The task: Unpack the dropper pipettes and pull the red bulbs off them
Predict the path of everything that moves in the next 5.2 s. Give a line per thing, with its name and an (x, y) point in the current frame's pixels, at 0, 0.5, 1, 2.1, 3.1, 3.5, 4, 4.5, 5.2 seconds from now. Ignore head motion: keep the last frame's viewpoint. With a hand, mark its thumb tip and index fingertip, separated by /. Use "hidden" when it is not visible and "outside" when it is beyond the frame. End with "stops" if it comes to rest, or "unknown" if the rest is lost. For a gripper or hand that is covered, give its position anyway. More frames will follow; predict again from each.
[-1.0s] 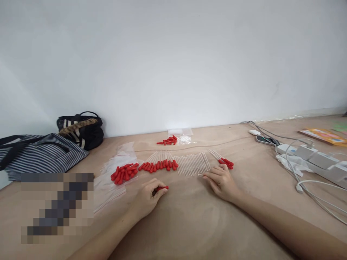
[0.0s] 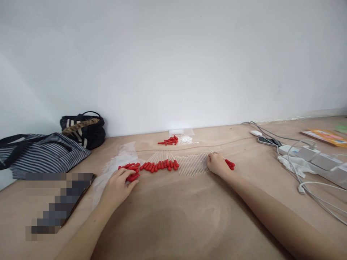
red rubber bulb: hidden hidden hidden (189, 183) (180, 188) (180, 189) (170, 183) (152, 170) (118, 172)
clear pipette tube: hidden hidden hidden (197, 167) (189, 187) (190, 189) (199, 170) (206, 158) hidden
left hand: (138, 178)/(136, 175) (174, 190)/(176, 192) (177, 189)/(179, 191) (177, 189)/(180, 181) (178, 186)/(178, 195) (178, 188)/(178, 197) (169, 183)/(172, 186) (155, 173)/(153, 166) (127, 166)/(123, 166)
right hand: (208, 158)/(207, 162) (221, 156)/(223, 157) (226, 156)/(226, 152) (195, 175)/(191, 170) (190, 187)/(191, 191) (190, 188)/(193, 193) (204, 173)/(198, 172) (207, 156)/(205, 158) (208, 156)/(207, 158)

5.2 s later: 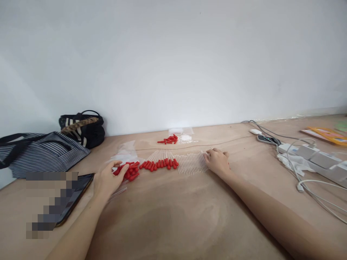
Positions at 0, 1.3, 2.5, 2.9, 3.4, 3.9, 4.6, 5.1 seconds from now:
red rubber bulb: hidden (180, 177) (165, 177) (161, 173) (132, 165) (119, 177) hidden hidden
clear pipette tube: hidden (191, 163) (195, 176) (212, 158) (207, 158) hidden hidden hidden
red rubber bulb: (226, 167) (226, 167) (226, 167) hidden hidden hidden hidden (183, 180)
clear pipette tube: (217, 158) (217, 158) (217, 158) hidden hidden hidden (214, 154) (193, 173)
left hand: (127, 165)/(122, 165) (181, 182)/(182, 174) (167, 178)/(168, 185) (162, 176)/(166, 173) (137, 166)/(134, 166) (126, 177)/(122, 177) (177, 185)/(179, 188) (180, 184)/(182, 175)
right hand: (207, 154)/(207, 156) (182, 172)/(182, 179) (196, 178)/(195, 180) (215, 158)/(212, 159) (212, 159)/(209, 162) (220, 153)/(217, 154) (219, 157)/(221, 162) (189, 174)/(193, 171)

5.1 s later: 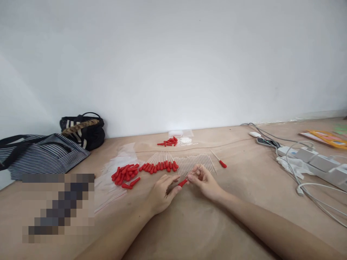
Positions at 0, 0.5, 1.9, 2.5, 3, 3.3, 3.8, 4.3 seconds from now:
red rubber bulb: (183, 183) (176, 185) (122, 174) hidden hidden hidden hidden hidden
clear pipette tube: (193, 176) (186, 186) (211, 160) hidden hidden hidden hidden hidden
red rubber bulb: (223, 164) (223, 164) hidden hidden hidden (181, 184) (182, 188) (179, 187)
clear pipette tube: (216, 156) (216, 156) hidden hidden (215, 148) (192, 181) (190, 189) (188, 189)
left hand: (179, 187)/(182, 178) (178, 185)/(178, 189) (130, 173)/(128, 173) (146, 174)/(147, 175) (174, 187)/(175, 190) (182, 188)/(184, 179) (182, 189)/(183, 188) (175, 185)/(176, 193)
right hand: (188, 177)/(193, 173) (185, 186)/(183, 184) (214, 164)/(211, 161) (219, 157)/(219, 157) (216, 155)/(213, 154) (186, 184)/(187, 184) (186, 190)/(185, 188) (189, 188)/(190, 191)

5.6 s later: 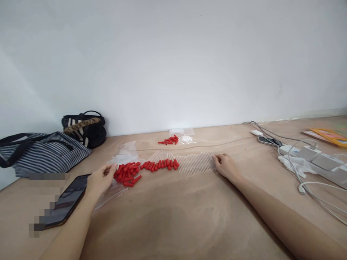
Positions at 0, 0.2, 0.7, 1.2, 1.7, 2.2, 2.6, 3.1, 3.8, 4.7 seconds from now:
red rubber bulb: (176, 163) (176, 163) (176, 163) (175, 160) (175, 189) (176, 188) (177, 190) (169, 185) (176, 183) (218, 156)
clear pipette tube: hidden (171, 154) (171, 154) (175, 150) (187, 187) (186, 189) (186, 190) (218, 162) (216, 159) hidden
left hand: (116, 167)/(116, 169) (114, 166)/(112, 169) (178, 166)/(172, 166) (175, 161)/(173, 162) (171, 189)/(171, 190) (177, 189)/(178, 192) (172, 187)/(172, 195) (169, 185)/(172, 187) (173, 185)/(175, 182) (168, 161)/(163, 167)
right hand: (214, 157)/(213, 161) (215, 156)/(214, 159) (214, 156)/(214, 158) (217, 154)/(216, 161) (193, 186)/(191, 176) (184, 189)/(184, 190) (187, 190)/(190, 194) (217, 155)/(216, 157) (196, 170)/(193, 167) (220, 153)/(220, 155)

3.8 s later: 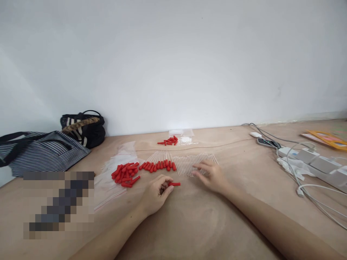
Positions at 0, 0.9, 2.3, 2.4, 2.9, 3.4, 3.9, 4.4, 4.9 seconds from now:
red rubber bulb: (175, 184) (217, 157) stops
red rubber bulb: hidden (163, 164) (179, 187) (178, 186) (160, 172) (129, 169) hidden hidden hidden
clear pipette tube: hidden (162, 155) (188, 187) (187, 186) (206, 163) stops
red rubber bulb: hidden hidden (174, 166) (174, 166) (174, 166) (174, 166) (174, 166) (174, 166) (183, 194)
left hand: (172, 186)/(174, 183) (168, 161)/(163, 168) (180, 186)/(178, 192) (176, 184)/(174, 190) (159, 175)/(162, 173) (134, 169)/(131, 169) (145, 169)/(142, 169) (175, 168)/(175, 169) (175, 197)/(181, 199)
right hand: (195, 172)/(193, 168) (219, 155)/(219, 157) (187, 186)/(187, 188) (191, 184)/(191, 186) (206, 160)/(202, 160) (206, 162)/(202, 162) (209, 161)/(206, 159) (211, 165)/(207, 164) (192, 191)/(187, 177)

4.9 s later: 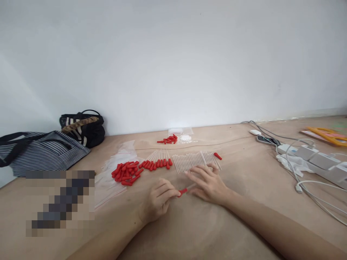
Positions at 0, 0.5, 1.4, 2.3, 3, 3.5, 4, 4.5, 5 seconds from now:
red rubber bulb: (182, 192) (179, 189) (170, 182) (135, 169) hidden hidden hidden hidden hidden
clear pipette tube: (191, 186) (190, 188) (198, 163) (197, 160) hidden hidden hidden hidden hidden
clear pipette tube: hidden hidden hidden hidden hidden hidden hidden (179, 181) (186, 188)
left hand: (174, 195)/(180, 197) (181, 193)/(183, 190) (170, 183)/(172, 184) (142, 166)/(137, 164) (145, 160)/(143, 162) (148, 157)/(143, 159) unknown
right hand: (191, 188)/(186, 175) (187, 190)/(185, 187) (198, 162)/(195, 161) (198, 157)/(198, 156) (209, 168)/(208, 169) (209, 169)/(208, 170) (209, 169)/(207, 169) (194, 184)/(191, 171) (191, 187)/(190, 191)

